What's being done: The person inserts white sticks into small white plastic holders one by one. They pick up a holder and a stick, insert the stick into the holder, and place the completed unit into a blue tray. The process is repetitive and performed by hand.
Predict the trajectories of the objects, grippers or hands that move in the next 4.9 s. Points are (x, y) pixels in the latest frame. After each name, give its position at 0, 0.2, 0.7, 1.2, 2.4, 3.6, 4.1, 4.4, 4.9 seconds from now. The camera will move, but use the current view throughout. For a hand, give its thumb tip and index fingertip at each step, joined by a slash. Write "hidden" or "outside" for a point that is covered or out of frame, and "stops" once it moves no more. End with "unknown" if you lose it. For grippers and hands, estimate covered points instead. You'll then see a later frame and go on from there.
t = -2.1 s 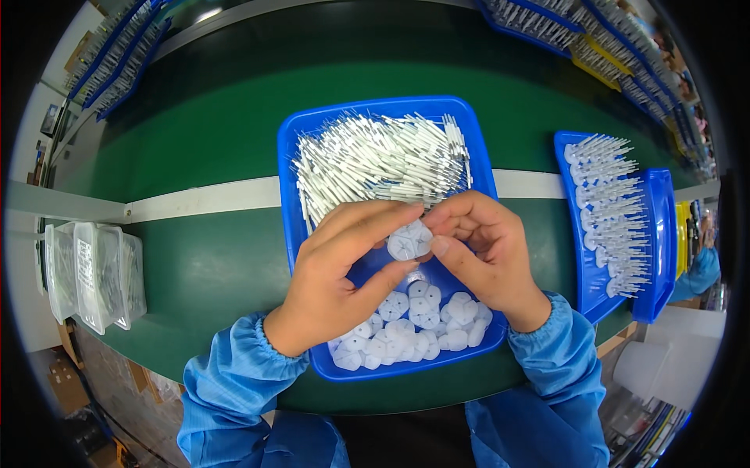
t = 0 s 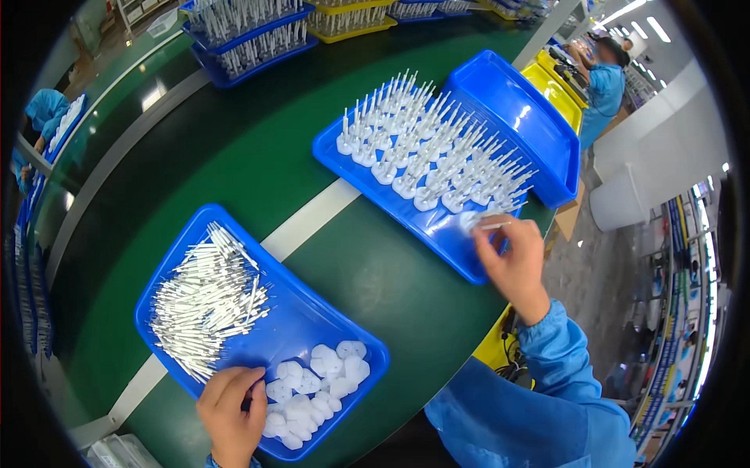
white plastic holder: hidden hidden hidden (225, 346) (226, 340) (241, 351) (232, 353) (224, 360) (227, 343)
white stick with metal tip: hidden hidden hidden (264, 286) (243, 330) (246, 335) (253, 349) (241, 387) (260, 366)
left hand: (256, 385)/(256, 372) (253, 385)/(255, 375) (325, 369)/(315, 338) (242, 362)/(227, 335) (233, 355)/(213, 326) (258, 361)/(223, 335) (249, 368)/(229, 345) (221, 359)/(213, 335) (235, 353)/(219, 323)
right hand: (466, 244)/(472, 241) (480, 244)/(485, 237) (346, 323)/(347, 316) (272, 294)/(264, 291) (247, 345)/(251, 336) (254, 350)/(235, 328) (284, 334)/(273, 324) (278, 318)/(267, 314) (287, 317)/(288, 310)

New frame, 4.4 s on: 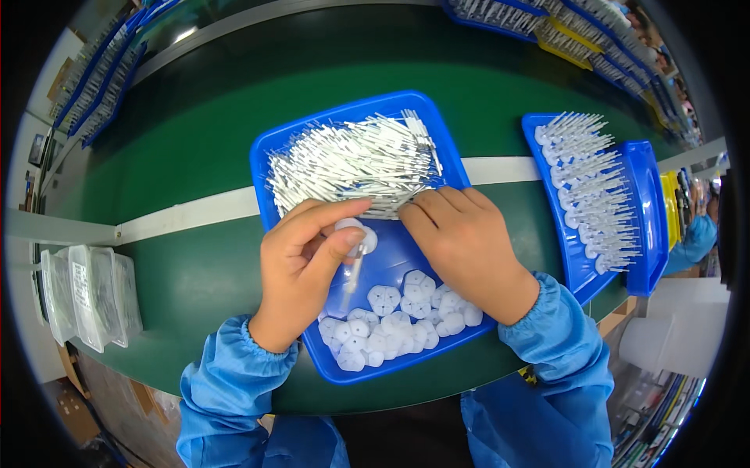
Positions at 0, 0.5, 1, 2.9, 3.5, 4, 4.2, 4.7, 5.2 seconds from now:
white plastic holder: (356, 238) (367, 224) (365, 224) (395, 244) (351, 221) (362, 214) (362, 222) (361, 221) (378, 227)
white stick with metal tip: (353, 275) (388, 265) (390, 257) hidden (366, 258) (365, 258) (362, 263) (379, 259) (392, 263)
white stick with metal tip: hidden (464, 224) (414, 240) hidden (379, 257) (386, 247) (384, 258) (392, 255) (398, 261)
white stick with metal tip: hidden hidden hidden hidden hidden hidden (438, 204) (411, 239) (405, 235)
left hand: (352, 235)/(363, 205) (365, 238)/(376, 199) (365, 239)/(373, 197) (388, 266)/(399, 223) (353, 241)/(355, 203) (357, 243)/(368, 188) (358, 249)/(374, 191) (358, 245)/(369, 191) (357, 248)/(378, 208)
right hand: (422, 232)/(417, 222) (444, 235)/(456, 229) (406, 245)/(408, 228) (408, 249)/(410, 223) (409, 192)/(406, 179) (417, 184)/(415, 177) (424, 217)/(421, 206) (405, 247)/(406, 229) (394, 246)/(398, 243)

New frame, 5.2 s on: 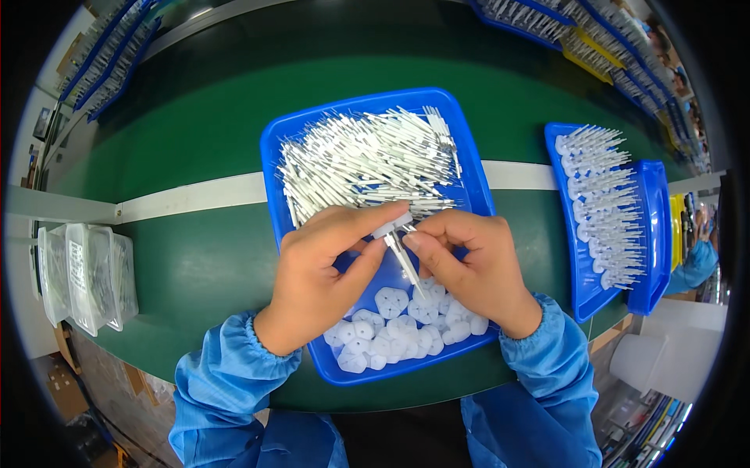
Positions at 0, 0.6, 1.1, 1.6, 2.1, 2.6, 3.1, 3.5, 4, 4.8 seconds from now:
white plastic holder: (393, 225) (388, 233) (391, 238) (402, 251) (407, 254) (402, 265) (392, 270) (393, 263) (588, 283) (599, 285)
left hand: (368, 244)/(394, 205) (377, 254)/(396, 210) (403, 266)/(399, 209) (404, 274)/(420, 230) (407, 281)/(417, 230) (385, 288)/(399, 207) (370, 278)/(392, 244) (351, 267)/(364, 243) (332, 262)/(345, 249) (397, 299)/(418, 269)
right hand: (407, 245)/(412, 243) (404, 242)/(412, 234) (415, 249)/(420, 213) (414, 262)/(414, 231) (417, 267)/(419, 239) (427, 267)/(421, 257) (418, 281)/(416, 266) (418, 276)/(425, 262) (590, 295)/(595, 297) (435, 233)/(437, 225)

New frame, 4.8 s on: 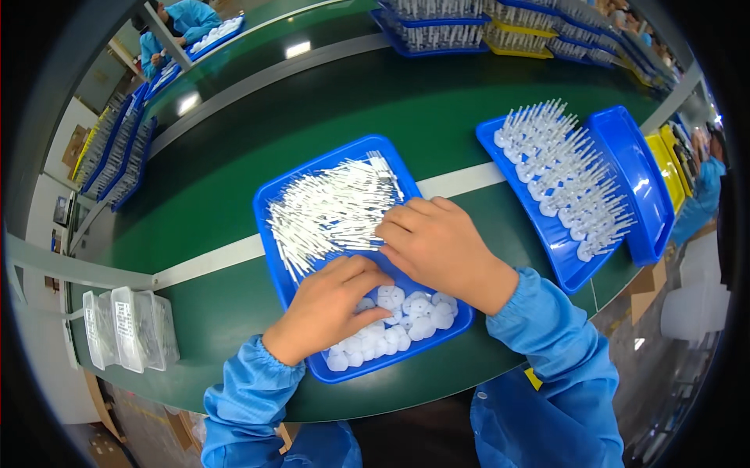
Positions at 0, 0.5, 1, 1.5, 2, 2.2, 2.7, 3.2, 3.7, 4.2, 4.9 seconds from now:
white plastic holder: hidden (350, 240) (344, 235) (334, 229) (342, 236) (344, 235) (354, 248) (354, 251) (353, 250) (362, 259) (335, 239)
white stick with metal tip: hidden (413, 227) (379, 244) (380, 243) (380, 245) (380, 244) (386, 248) (368, 244) (366, 239) (362, 252) (356, 271)
left hand: (381, 310)/(389, 281) (360, 262)/(357, 222) (344, 249)/(342, 220) (334, 245)/(336, 214) (339, 251)/(342, 219) (342, 252)/(345, 220) (350, 264)/(352, 229) (355, 268)/(352, 232) (362, 267)/(347, 231) (369, 277)/(361, 238) (337, 256)/(333, 232)
right hand: (396, 250)/(395, 243) (402, 234)/(394, 229) (377, 252)/(367, 235) (380, 251)/(372, 235) (377, 252)/(368, 234) (376, 252)/(371, 239) (371, 253)/(376, 247) (367, 253)/(371, 246) (372, 256)/(364, 227) (373, 256)/(372, 239) (391, 254)/(380, 242)

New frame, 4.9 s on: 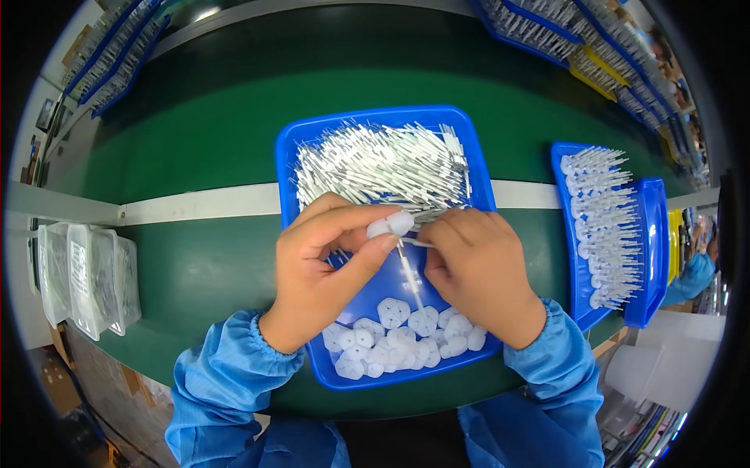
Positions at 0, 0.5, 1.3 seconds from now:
white plastic holder: (390, 225) (401, 233) (409, 237)
white stick with metal tip: (420, 243) (444, 255) (428, 252)
left hand: (386, 246)/(391, 215) (390, 246)/(404, 213) (393, 251)/(414, 220)
right hand: (436, 253)/(434, 238) (434, 261)/(439, 245) (421, 262)/(426, 254)

